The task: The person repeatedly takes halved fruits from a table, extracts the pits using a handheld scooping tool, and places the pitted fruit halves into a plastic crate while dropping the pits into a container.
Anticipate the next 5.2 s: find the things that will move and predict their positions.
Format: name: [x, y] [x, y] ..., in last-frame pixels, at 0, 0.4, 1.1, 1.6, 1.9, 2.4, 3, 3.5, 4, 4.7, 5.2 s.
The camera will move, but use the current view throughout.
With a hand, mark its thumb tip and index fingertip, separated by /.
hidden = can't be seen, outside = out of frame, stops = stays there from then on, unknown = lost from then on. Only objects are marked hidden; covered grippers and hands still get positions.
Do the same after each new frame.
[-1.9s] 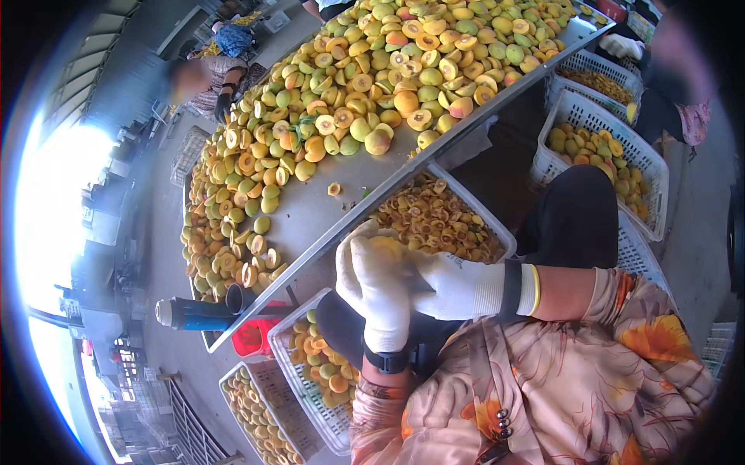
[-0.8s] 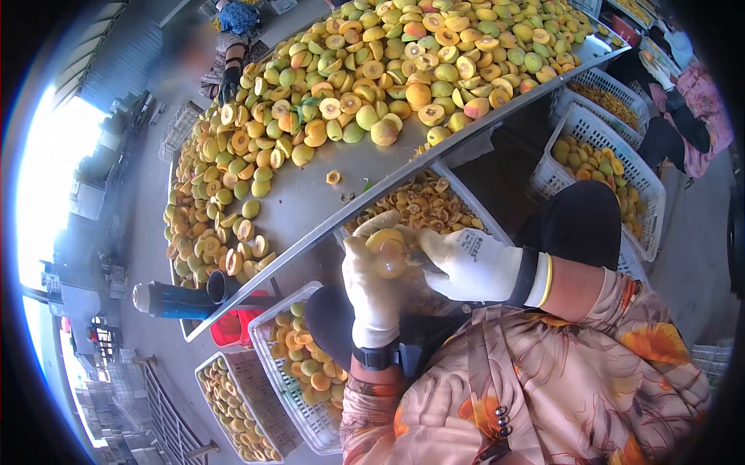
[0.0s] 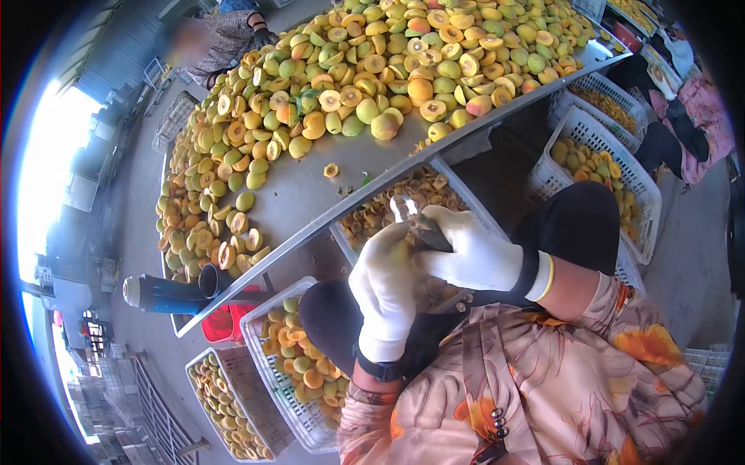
metal pitting tool: [419, 226] [427, 265] [448, 266] [441, 245] [422, 256] [400, 259] [404, 279] [421, 248] [405, 239] [432, 232] [442, 272]
yellow peach half: [396, 257] [398, 264] [421, 262] [414, 226] [399, 229] [370, 235] [373, 251] [293, 338] [346, 290] hidden hidden
left hand: [367, 247]/[400, 230] [342, 238]/[409, 237] [399, 210]/[435, 245] [406, 215]/[410, 208] [369, 209]/[398, 209] [340, 215]/[377, 213] [332, 223]/[385, 225] [264, 332]/[288, 317] [324, 284]/[338, 269] [334, 170]/[326, 159] [361, 169]/[360, 159]
right hand: [418, 258]/[417, 235] [433, 277]/[433, 257] [463, 274]/[457, 254] [442, 261]/[443, 251] [414, 277]/[404, 264] [395, 282]/[385, 273] [412, 307]/[417, 307] [423, 274]/[430, 262] [409, 261]/[418, 238] [437, 244]/[441, 231] [460, 277]/[455, 273]

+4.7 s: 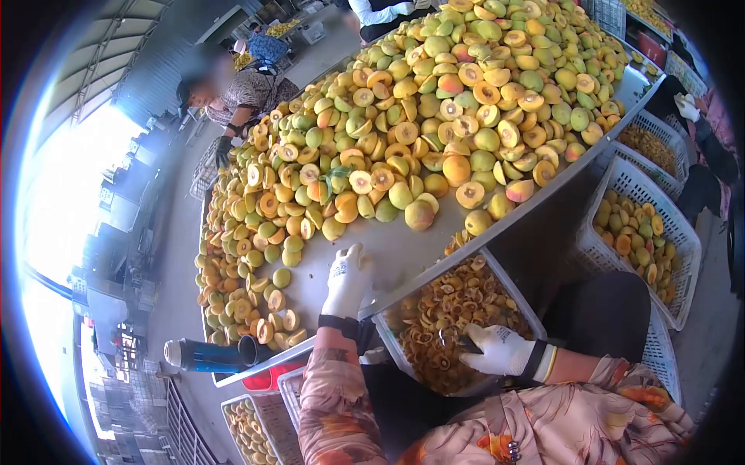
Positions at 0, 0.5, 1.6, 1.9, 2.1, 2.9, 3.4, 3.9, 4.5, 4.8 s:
metal pitting tool: [461, 341] [470, 371] [491, 328] [475, 342] [460, 390] [453, 386] [457, 406] [466, 408] [473, 362] [474, 352]
orange peach half: [346, 207] [346, 207] [449, 344] [434, 353] [428, 370] [425, 373] [443, 380] [454, 367] hidden hidden
left hand: [367, 264]/[359, 250] [391, 282]/[390, 266] [459, 367]/[438, 332] [415, 354]/[429, 326] [399, 375]/[416, 341] [393, 384]/[408, 355] [415, 390]/[435, 348] [438, 369]/[445, 338] [318, 414]/[322, 406] [330, 371]/[314, 357]
right hand: [464, 355]/[471, 338] [486, 379]/[482, 371] [471, 347]/[462, 332] [459, 373]/[466, 343] [457, 405]/[460, 393] [447, 405]/[436, 387] [448, 430]/[471, 433] [469, 435]/[478, 431] [481, 374]/[486, 360] [487, 362]/[486, 353]

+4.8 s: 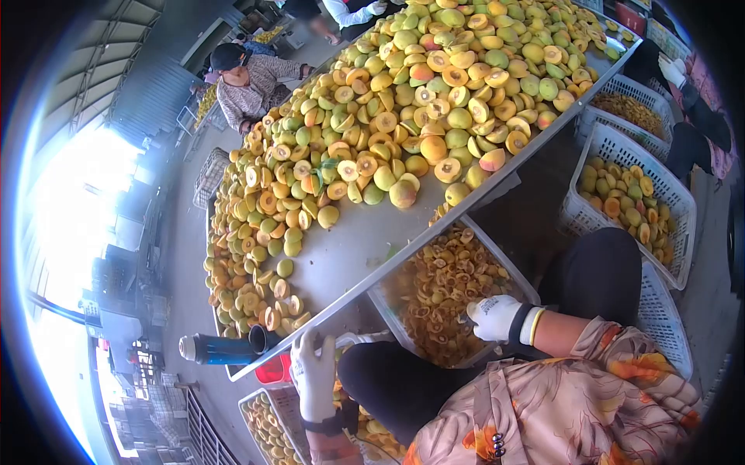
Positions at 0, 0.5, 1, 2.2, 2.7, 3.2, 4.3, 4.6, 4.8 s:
metal pitting tool: [466, 317] [456, 319] [436, 315] [451, 365] [460, 338] [463, 329] [439, 350] [438, 365] [440, 364]
yellow blushed peach half: [403, 193] [409, 183] [396, 302] [429, 343] [327, 372] hidden hidden hidden hidden
yellow-green peach half: [328, 216] [328, 216] [328, 216] [328, 216] [328, 216] [328, 216] [407, 338] [407, 351] [409, 346]
left hand: [329, 341]/[314, 330] [422, 194]/[400, 182] [367, 293]/[388, 271] [397, 338]/[423, 315] [314, 363]/[323, 354] [328, 233]/[309, 222] [368, 348]/[391, 305] [374, 360]/[392, 324] [380, 347]/[398, 324]
right hand: [479, 326]/[478, 318] [468, 325]/[471, 321] [437, 336]/[437, 317] [452, 396]/[444, 384] [469, 353]/[469, 342] [468, 336]/[473, 328] [439, 364]/[434, 360] [440, 353]/[430, 358] [437, 370]/[431, 362]

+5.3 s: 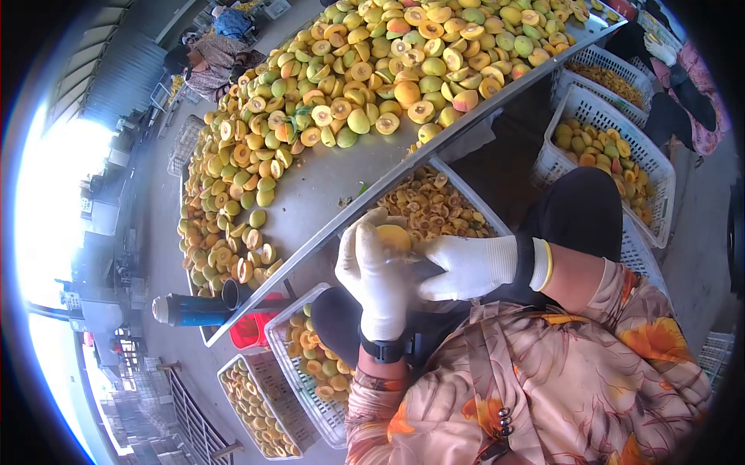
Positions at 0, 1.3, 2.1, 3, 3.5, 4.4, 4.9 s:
metal pitting tool: [424, 269] [411, 271] [429, 252] [435, 247] [431, 206] [413, 271] [419, 266]
large greenish peach half: [359, 121] [359, 121] [359, 121] [376, 135] [376, 154] [380, 250] [387, 238]
left hand: [359, 224]/[380, 215] [347, 228]/[388, 219] [351, 127]/[333, 125] [381, 136]/[371, 134] [373, 144]/[379, 142] [341, 249]/[369, 231] [343, 233]/[377, 219]
right hand: [418, 289]/[407, 280] [434, 308]/[440, 306] [442, 261]/[444, 253] [444, 253]/[446, 253] [432, 224]/[436, 208] [414, 282]/[420, 256] [414, 283]/[409, 256]

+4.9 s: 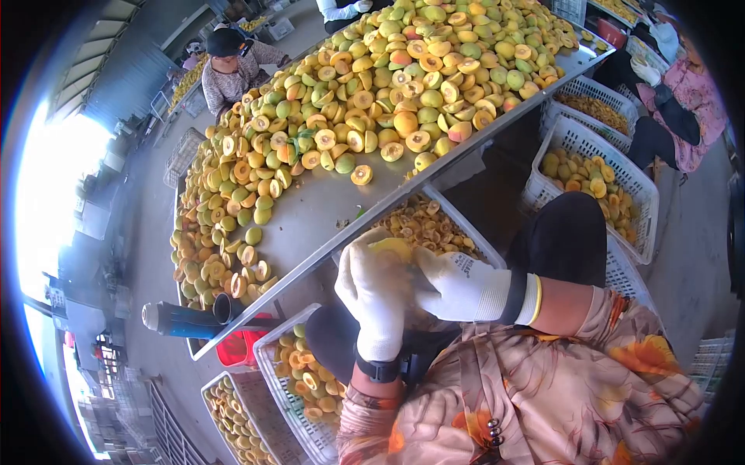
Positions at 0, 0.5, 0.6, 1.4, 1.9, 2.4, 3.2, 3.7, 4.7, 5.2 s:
metal pitting tool: [419, 279] [435, 277] [442, 277] [429, 274] [431, 264] [424, 276] [433, 276] [434, 270] [422, 277] [423, 289]
large greenish peach half: [391, 251] [407, 253] [415, 256] [408, 246] [410, 238] [366, 258] hidden hidden hidden hidden
small orange peach half: [362, 176] [362, 176] [362, 176] [362, 176] [362, 176] [362, 176] [362, 176] [366, 172] [403, 253] [402, 256]
left hand: [353, 243]/[382, 234] [382, 237]/[400, 236] [394, 236]/[410, 239] [386, 227]/[399, 227] [392, 218]/[407, 219] [328, 240]/[358, 237] [288, 307]/[281, 308] [372, 175]/[358, 167] [373, 239]/[395, 230] [371, 244]/[394, 236]
right hand: [414, 295]/[409, 270] [431, 289]/[433, 276] [443, 293]/[436, 279] [428, 291]/[421, 289] [433, 290]/[432, 294] [439, 299]/[438, 297] [446, 279]/[444, 269] [442, 274]/[441, 265] [426, 270]/[411, 261] [414, 298]/[413, 290]

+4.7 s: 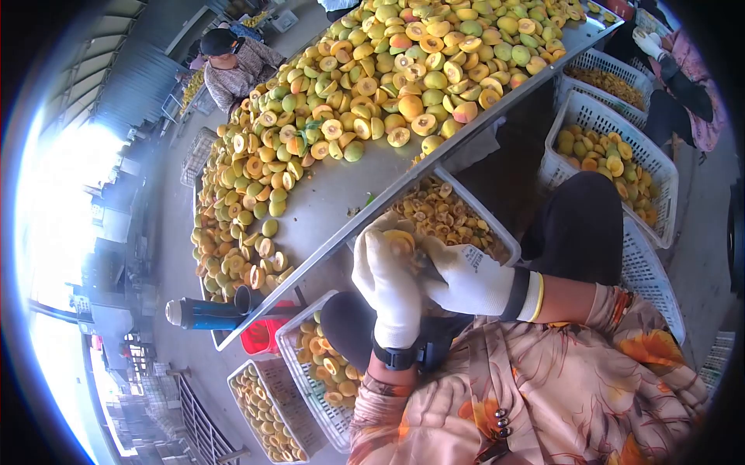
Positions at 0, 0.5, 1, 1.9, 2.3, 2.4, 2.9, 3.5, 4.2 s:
metal pitting tool: [425, 265] [425, 277] [426, 272] [438, 272] [435, 267] [435, 268] [435, 260] [441, 273] [443, 254]
small orange peach half: [398, 243] [397, 247] [399, 244] [414, 245] [412, 237] [413, 237] [415, 240] [326, 300] hidden
left hand: [367, 231]/[391, 220] [364, 236]/[390, 226] [367, 233]/[391, 224] [379, 224]/[405, 225] [379, 217]/[412, 225] [377, 215]/[413, 221] [389, 213]/[422, 224] [327, 286]/[325, 284] [408, 135]/[389, 135]
right hand: [430, 258]/[413, 249] [416, 286]/[415, 278] [422, 289]/[414, 272] [428, 287]/[425, 284] [432, 283]/[424, 279] [432, 285]/[423, 281] [454, 290]/[458, 292] [451, 287]/[453, 279] [450, 244]/[462, 262]

